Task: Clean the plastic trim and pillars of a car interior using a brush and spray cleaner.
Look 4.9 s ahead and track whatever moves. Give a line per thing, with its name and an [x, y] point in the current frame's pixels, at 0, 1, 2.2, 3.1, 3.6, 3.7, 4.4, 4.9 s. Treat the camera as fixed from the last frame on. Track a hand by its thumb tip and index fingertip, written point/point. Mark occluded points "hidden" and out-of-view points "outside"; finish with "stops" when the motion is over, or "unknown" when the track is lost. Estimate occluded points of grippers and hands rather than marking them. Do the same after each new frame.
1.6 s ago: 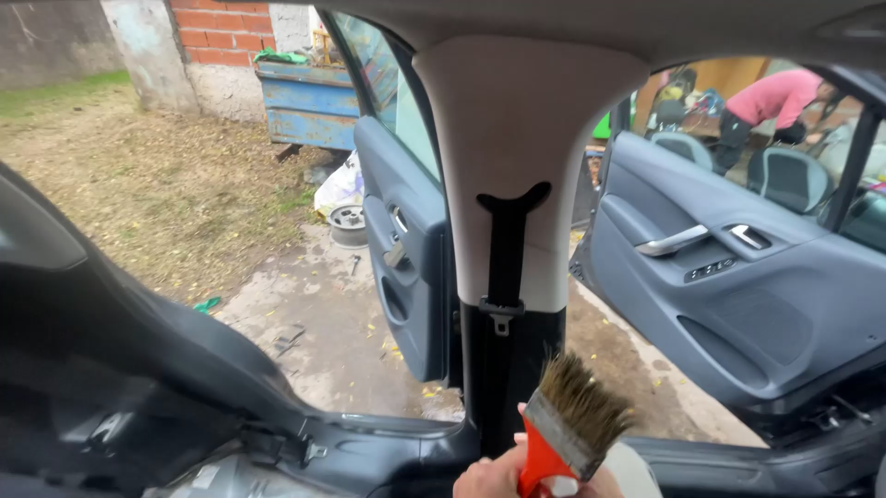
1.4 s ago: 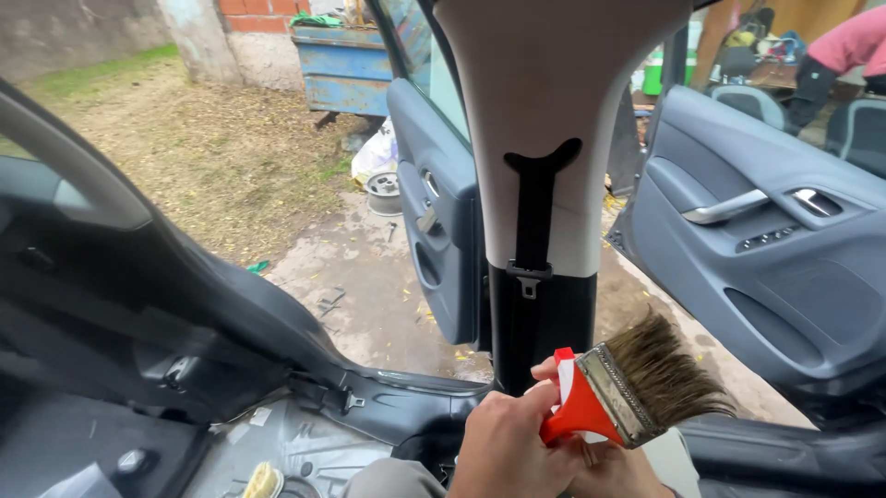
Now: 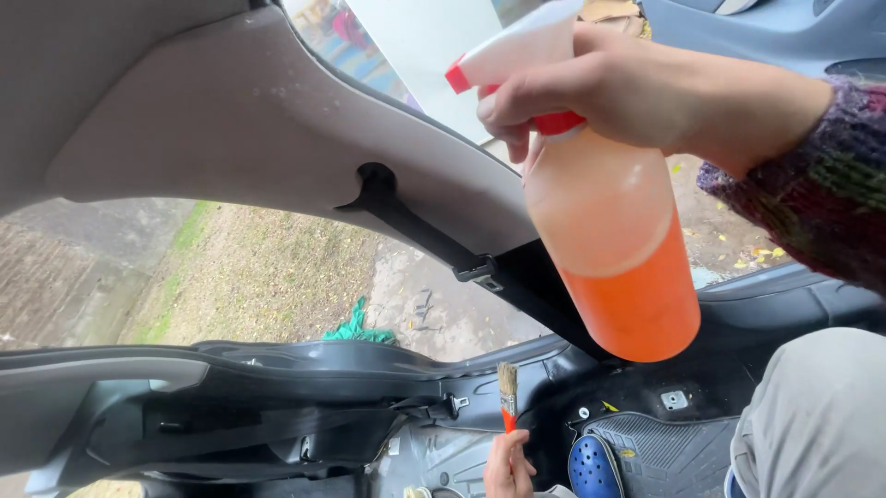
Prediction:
orange-handled paintbrush: [508, 412] [597, 442] [497, 486] outside outside outside outside outside
spray bottle of orange cleaner: [598, 201] [675, 269] [658, 279] hidden hidden hidden outside [816, 411]
left hand: [514, 442]/[519, 433] [553, 475]/[583, 467] outside [659, 457]/[665, 448] [833, 408]/[839, 406] [853, 427]/[860, 424] outside outside
right hand: [509, 106]/[515, 132] [582, 204]/[608, 225] [582, 234]/[560, 217] unknown

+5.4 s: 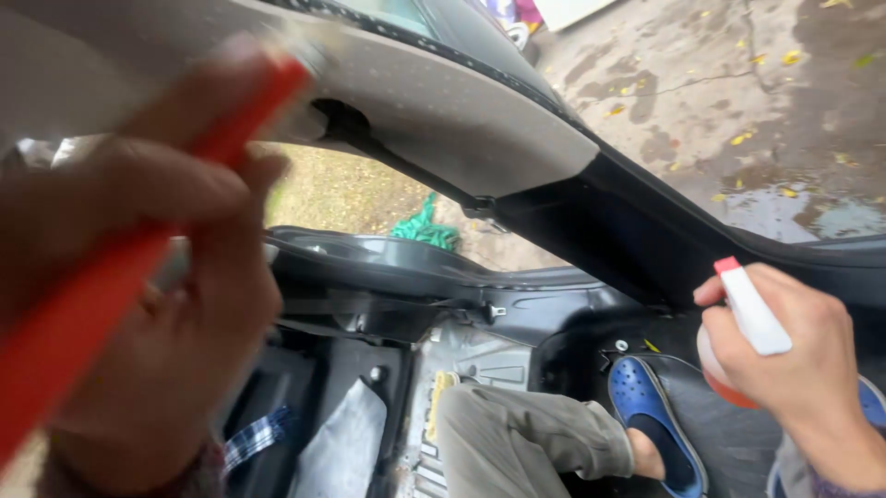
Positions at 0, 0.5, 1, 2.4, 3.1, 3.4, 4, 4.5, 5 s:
orange-handled paintbrush: [208, 145] outside [454, 42] [466, 71] [511, 74] [512, 63] [410, 69] [394, 143] [256, 149]
spray bottle of orange cleaner: [741, 339] [734, 354] [766, 373] [767, 374] [778, 377] [790, 376] [791, 375] [694, 387] [689, 298]
left hand: [302, 257]/[275, 235] [441, 61]/[436, 31] [391, 75]/[366, 26] [563, 104]/[534, 101] [667, 137]/[652, 100] [557, 100]/[535, 75] [497, 72]/[475, 46] [360, 123]/[345, 118] [303, 157]/[282, 165]
right hand: [718, 308]/[708, 298] [707, 349]/[699, 334] [723, 352]/[719, 347] [734, 364]/[724, 352] [753, 367]/[744, 355] [759, 366]/[747, 353] [753, 368]/[743, 360] [651, 342]/[652, 333] [668, 294]/[668, 289]

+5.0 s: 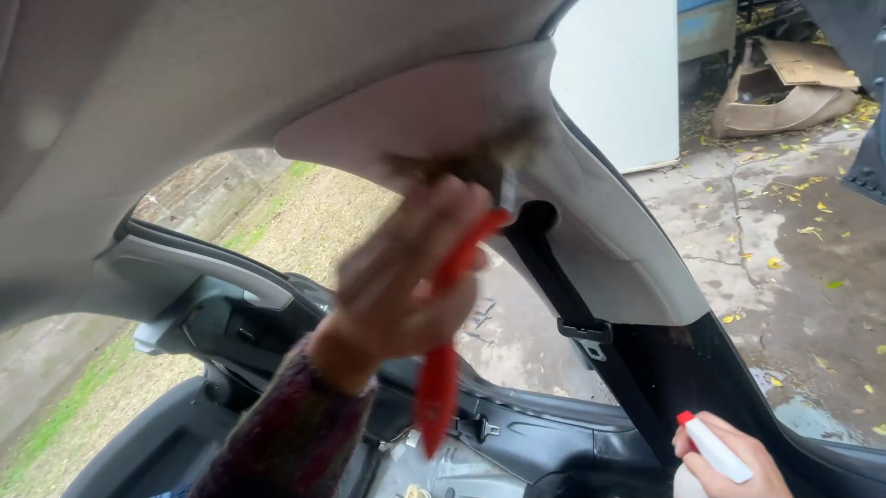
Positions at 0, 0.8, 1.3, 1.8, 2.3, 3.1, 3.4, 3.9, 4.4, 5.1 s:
orange-handled paintbrush: [468, 242] [453, 253] [499, 256] [449, 223] [383, 213] [426, 254] [432, 264] [477, 415] [512, 454] [320, 379]
spray bottle of orange cleaner: [706, 468] [705, 458] [686, 465] [695, 485] [698, 467] [692, 470] [686, 475] [623, 428] [470, 377] [449, 393]
left hand: [485, 256]/[469, 258] [463, 256]/[445, 272] [527, 271]/[497, 292] [502, 278]/[484, 285] [419, 261]/[416, 262] [420, 257]/[415, 261] [414, 258]/[409, 267] [501, 418]/[498, 429] [530, 458]/[525, 466] [332, 369]/[322, 371]
right hand: [685, 458]/[685, 452] [682, 459]/[689, 464] [669, 453]/[672, 456] [676, 462]/[678, 464] [686, 453]/[683, 451] [683, 453]/[680, 451] [684, 452]/[681, 449] [631, 335]/[638, 348] [414, 261]/[462, 265] [404, 288]/[446, 299]

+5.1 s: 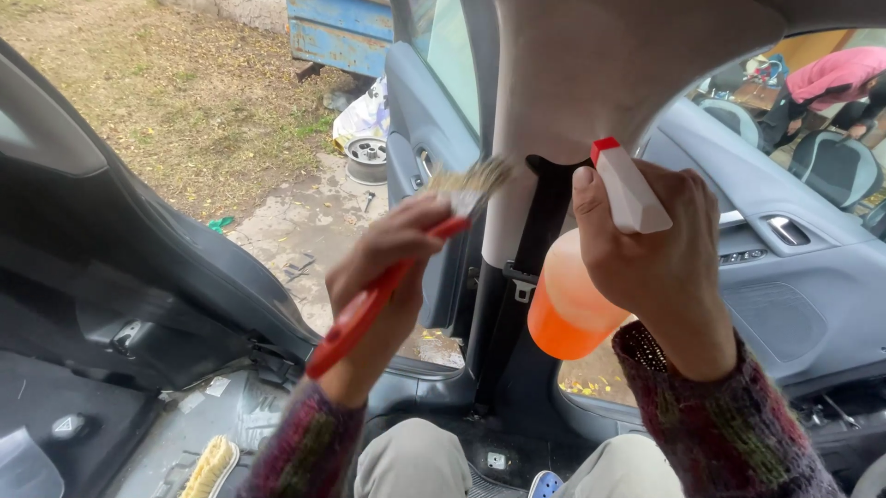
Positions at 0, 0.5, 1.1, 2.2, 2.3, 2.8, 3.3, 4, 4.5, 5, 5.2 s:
orange-handled paintbrush: [415, 249] [507, 103] [522, 180] [445, 184] [505, 189] [549, 158] [608, 185] [656, 199] [651, 241] [605, 256] [573, 266]
spray bottle of orange cleaner: [581, 277] [662, 405] [684, 444] [722, 497] [714, 486] [696, 468] [688, 485] [589, 437] [546, 451] [542, 426] [541, 425]
left hand: [431, 242]/[431, 240] [532, 154]/[541, 145] [518, 160]/[527, 158] [515, 195]/[508, 194] [510, 177]/[504, 171] [537, 158]/[559, 152] [595, 193]/[621, 181] [641, 187]/[669, 184] [626, 225]/[651, 215] [607, 257]/[629, 253] [601, 269]/[615, 261]
right hand: [586, 181]/[600, 203] [700, 320]/[688, 340] [745, 378]/[736, 397] [798, 438]/[777, 451] [807, 442]/[783, 454] [777, 422]/[756, 429] [725, 428]/[715, 436] [580, 395]/[578, 401] [516, 432]/[520, 433] [525, 420]/[530, 420] [526, 417]/[533, 419]

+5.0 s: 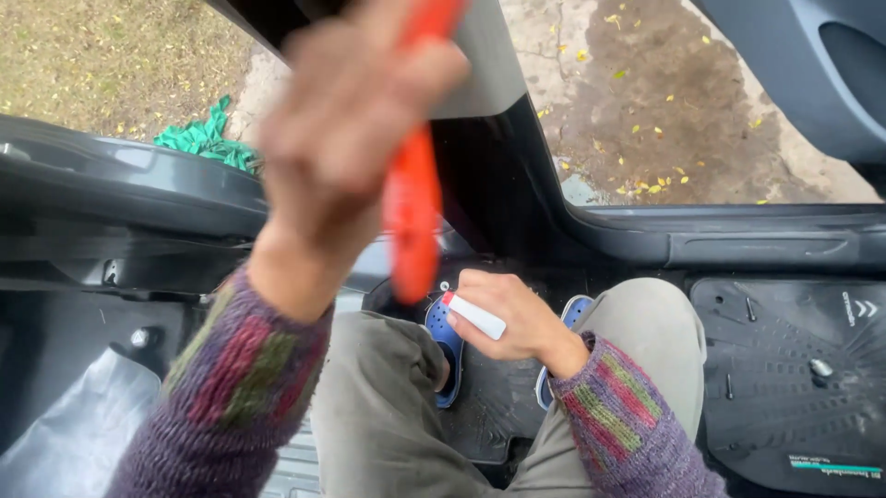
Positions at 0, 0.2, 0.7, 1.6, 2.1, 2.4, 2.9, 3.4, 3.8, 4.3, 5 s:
orange-handled paintbrush: [422, 97] [374, 135] [514, 99] [594, 91] [455, 260] [442, 273] [432, 278] [425, 284] [410, 273] [320, 226] [312, 231]
spray bottle of orange cleaner: [478, 321] [476, 321] [474, 319] [494, 320] [467, 356] [471, 332] [103, 273] outside [102, 238] [185, 258] [272, 255]
left hand: [437, 93]/[470, 72] [448, 115]/[467, 90] [484, 89]/[510, 75] [511, 55]/[509, 70] [462, 262]/[479, 253] [438, 289]/[444, 279] [417, 304]/[429, 304] [411, 310]/[422, 314] [403, 300]/[408, 302] [328, 237]/[337, 228] [320, 240]/[329, 230]
right hand: [452, 320]/[462, 316] [452, 317]/[465, 315] [455, 315]/[469, 312] [476, 321]/[490, 321] [466, 362]/[459, 348] [432, 334]/[444, 326] [62, 218]/[78, 213] outside outside/[19, 136] [135, 187]/[166, 199] [250, 186]/[269, 196]

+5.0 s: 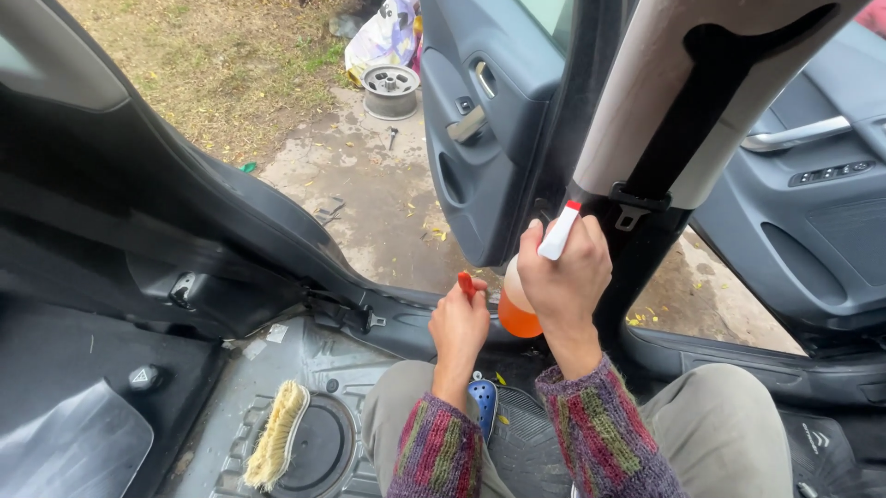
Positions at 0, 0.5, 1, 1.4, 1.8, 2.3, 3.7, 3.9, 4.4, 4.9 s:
orange-handled paintbrush: [468, 286] [489, 260] outside [553, 99] [560, 110] [567, 68] [687, 117] [678, 113] [644, 124] [659, 145]
spray bottle of orange cleaner: [529, 284] [552, 336] [594, 367] [569, 378] [568, 392] [565, 387] [581, 390] [587, 385] [689, 278] [808, 304]
black seat belt with metal tongue: [658, 159] [658, 159] [658, 159] [658, 159] [658, 159] [658, 159] [658, 159] [658, 159] [658, 159] [867, 144]
left hand: [479, 294]/[482, 289] [498, 259]/[493, 254] [577, 71]/[570, 71] [565, 98]/[547, 97] [560, 81]/[554, 76] [575, 47]/[567, 44] [702, 124]/[700, 129] [695, 133]/[702, 132] [627, 127]/[639, 138] [657, 161]/[666, 150]
right hand: [538, 225]/[550, 235] [545, 284]/[556, 292] [571, 351]/[576, 350] [563, 383]/[554, 375] [549, 382]/[546, 373] [547, 379]/[541, 365] [569, 391]/[560, 385] [578, 391]/[568, 381] [693, 264]/[672, 239] [852, 284]/[840, 274]

